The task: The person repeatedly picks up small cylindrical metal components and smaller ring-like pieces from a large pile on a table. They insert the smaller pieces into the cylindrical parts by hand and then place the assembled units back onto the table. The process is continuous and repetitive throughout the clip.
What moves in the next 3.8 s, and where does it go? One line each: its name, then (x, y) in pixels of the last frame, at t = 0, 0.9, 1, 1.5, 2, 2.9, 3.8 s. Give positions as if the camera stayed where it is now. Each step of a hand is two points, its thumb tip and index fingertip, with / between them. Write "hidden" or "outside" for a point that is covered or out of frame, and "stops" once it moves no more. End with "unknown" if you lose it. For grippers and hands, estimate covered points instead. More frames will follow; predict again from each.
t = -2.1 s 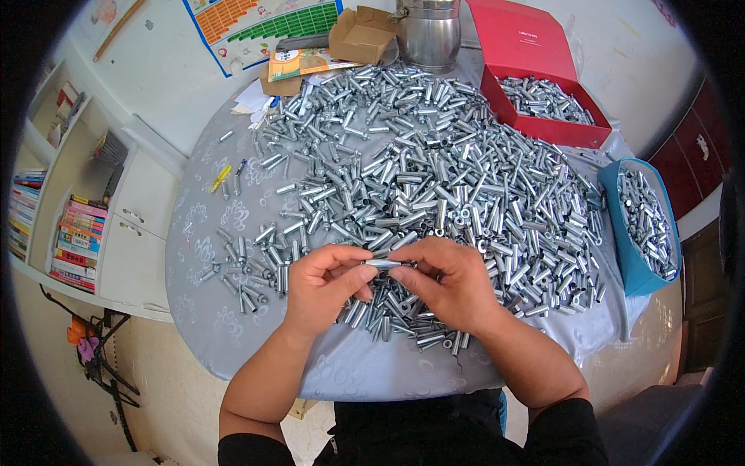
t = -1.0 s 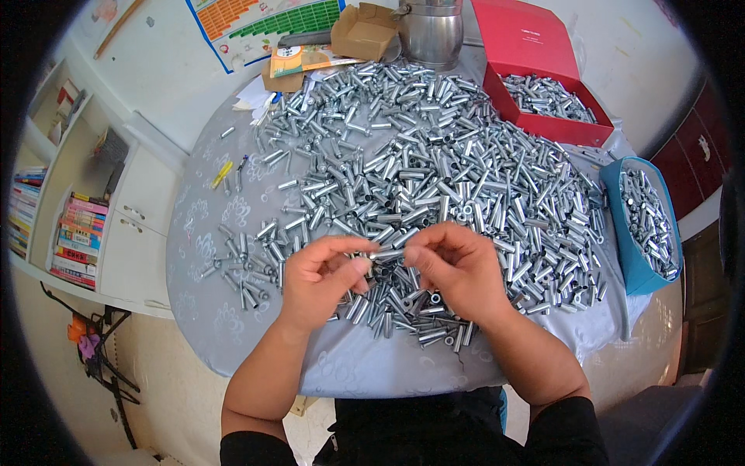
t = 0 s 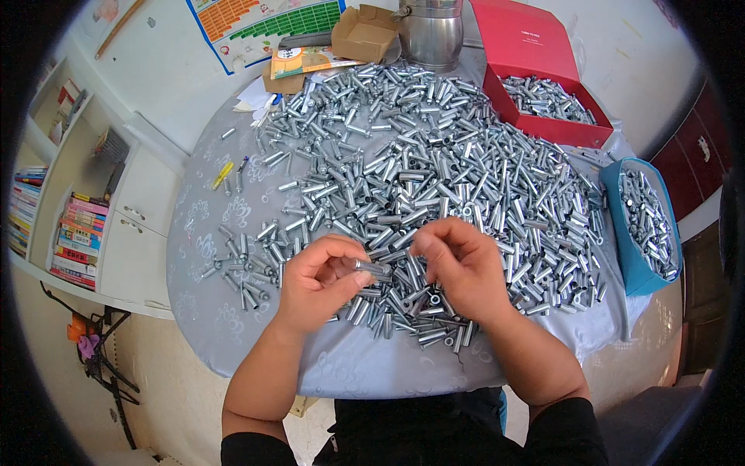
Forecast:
silver metal sleeve bolt: (371, 268) (386, 259) stops
right hand: (421, 241)/(418, 243) (407, 263)/(404, 241) (406, 270)/(403, 247) (404, 264)/(405, 239) (403, 263)/(403, 246) (404, 264)/(403, 245) (404, 258)/(403, 249)

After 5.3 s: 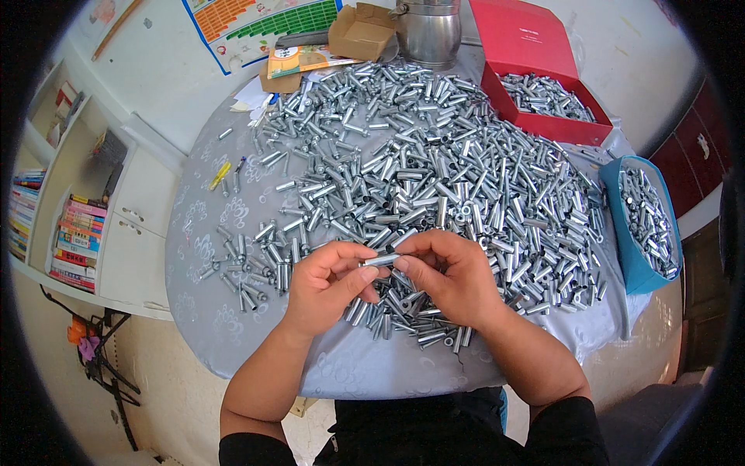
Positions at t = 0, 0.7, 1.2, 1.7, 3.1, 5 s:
silver metal sleeve bolt: hidden hidden hidden (325, 274) (383, 261) (374, 258)
left hand: (368, 270)/(374, 254) (346, 256)/(352, 248) (329, 252)/(329, 248) (332, 279)/(327, 268) (364, 267)/(374, 256) (359, 264)/(364, 250)
right hand: (401, 268)/(403, 253) (414, 248)/(416, 228) (453, 216)/(448, 214) (458, 212)/(452, 204) (402, 269)/(401, 245) (400, 267)/(401, 244)

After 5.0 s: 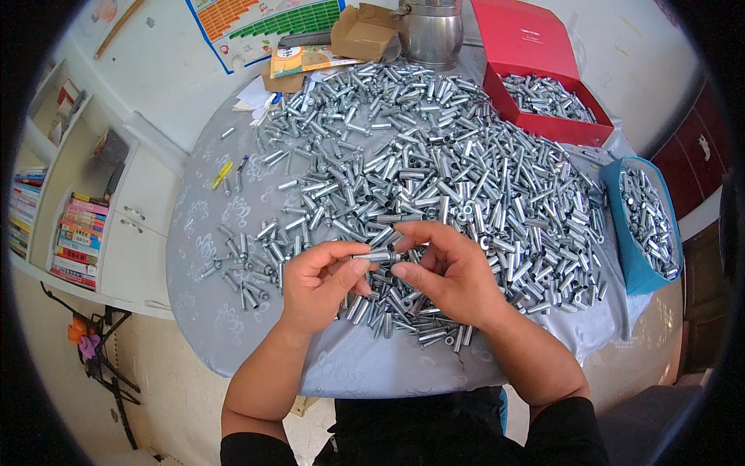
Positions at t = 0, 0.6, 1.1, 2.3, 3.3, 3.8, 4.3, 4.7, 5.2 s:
left hand: (360, 262)/(366, 249) (358, 263)/(363, 247) (357, 265)/(364, 249) (360, 267)/(363, 252) (363, 268)/(367, 253) (366, 268)/(370, 255) (360, 264)/(368, 258) (310, 231)/(310, 222) (341, 300)/(328, 286)
right hand: (401, 266)/(402, 243) (400, 268)/(398, 253) (401, 268)/(399, 252) (404, 269)/(403, 248) (401, 278)/(399, 257) (407, 268)/(406, 249) (406, 262)/(407, 240) (424, 239)/(424, 239) (476, 209)/(477, 196)

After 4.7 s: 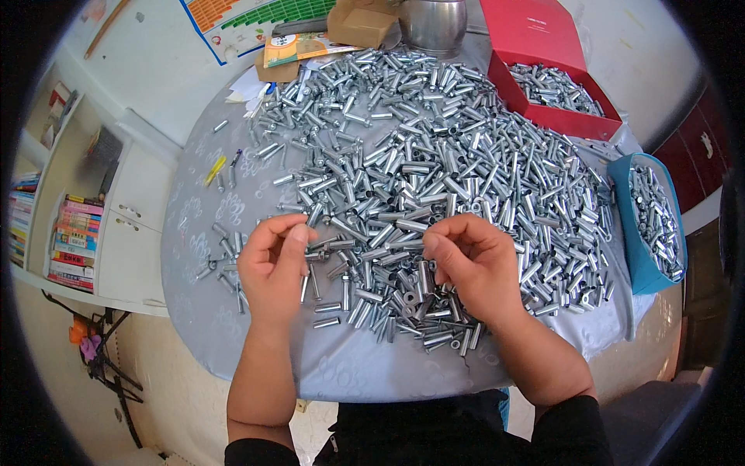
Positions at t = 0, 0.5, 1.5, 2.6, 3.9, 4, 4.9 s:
left hand: (307, 232)/(307, 222) (341, 302)/(327, 288) (370, 289)/(367, 271) (365, 272)/(372, 264) (356, 259)/(364, 279) stops
right hand: (430, 240)/(429, 239) (486, 208)/(486, 194) (403, 273)/(407, 263) (406, 277)/(405, 256) stops

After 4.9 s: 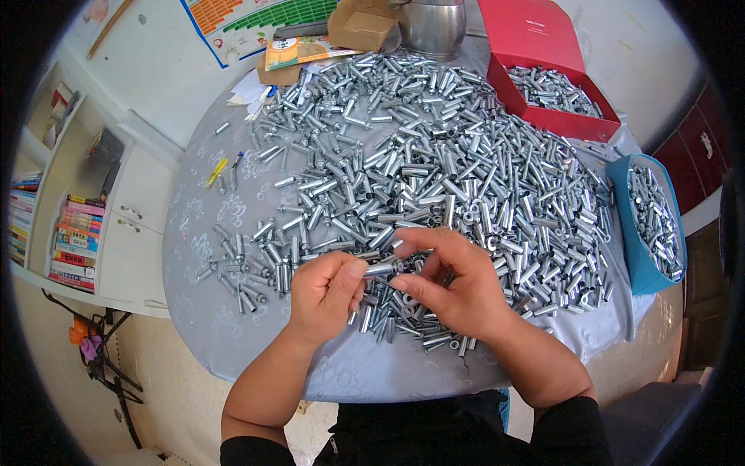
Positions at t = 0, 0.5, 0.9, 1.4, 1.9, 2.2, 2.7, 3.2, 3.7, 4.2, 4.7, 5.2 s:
silver metal sleeve bolt: (382, 269) (380, 270) (380, 270) (373, 268) (370, 262) (389, 274) (393, 275) (366, 249) (385, 259) hidden hidden hidden
left hand: (356, 263)/(363, 278) (357, 262)/(361, 281) (357, 263)/(362, 279) (348, 253)/(361, 282) (342, 252)/(357, 279) (365, 264)/(369, 283) (375, 272)/(378, 266) (340, 251)/(345, 245) (360, 268)/(362, 257) (315, 237)/(319, 233) (339, 276)/(344, 262) (338, 279)/(341, 263)
right hand: (403, 279)/(402, 255) (401, 280)/(401, 254) (405, 281)/(401, 260) (404, 290)/(397, 265) (404, 280)/(402, 249) (400, 286)/(396, 261) (402, 284)/(397, 266) (423, 257)/(423, 239) (410, 262)/(409, 253) (422, 246)/(429, 240) (454, 219)/(457, 212) (446, 233)/(447, 200)

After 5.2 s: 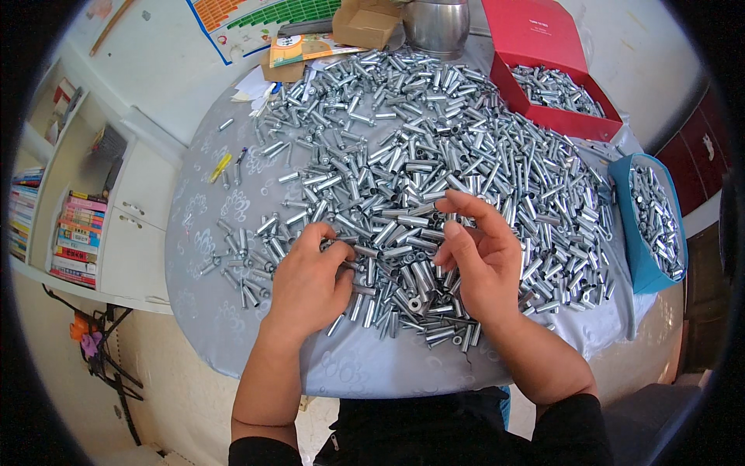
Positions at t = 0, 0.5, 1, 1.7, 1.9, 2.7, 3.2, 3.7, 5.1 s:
silver metal sleeve bolt: hidden (386, 257) (379, 270) (387, 255) (385, 258) (382, 257) (392, 269) (384, 257) (382, 252)
left hand: (342, 274)/(345, 258) (377, 270)/(373, 258) (385, 279)/(379, 262) (371, 265)/(375, 249) (370, 265)/(374, 249) (364, 262)/(368, 247) (376, 273)/(381, 255) (365, 261)/(370, 248) (359, 253)/(365, 242)
right hand: (450, 228)/(451, 195) (415, 253)/(414, 246) (403, 272)/(409, 265) (413, 262)/(411, 241) (410, 267)/(408, 246) (405, 269)/(406, 249) (405, 270)/(405, 249) (406, 272)/(406, 248) (412, 269)/(408, 236)

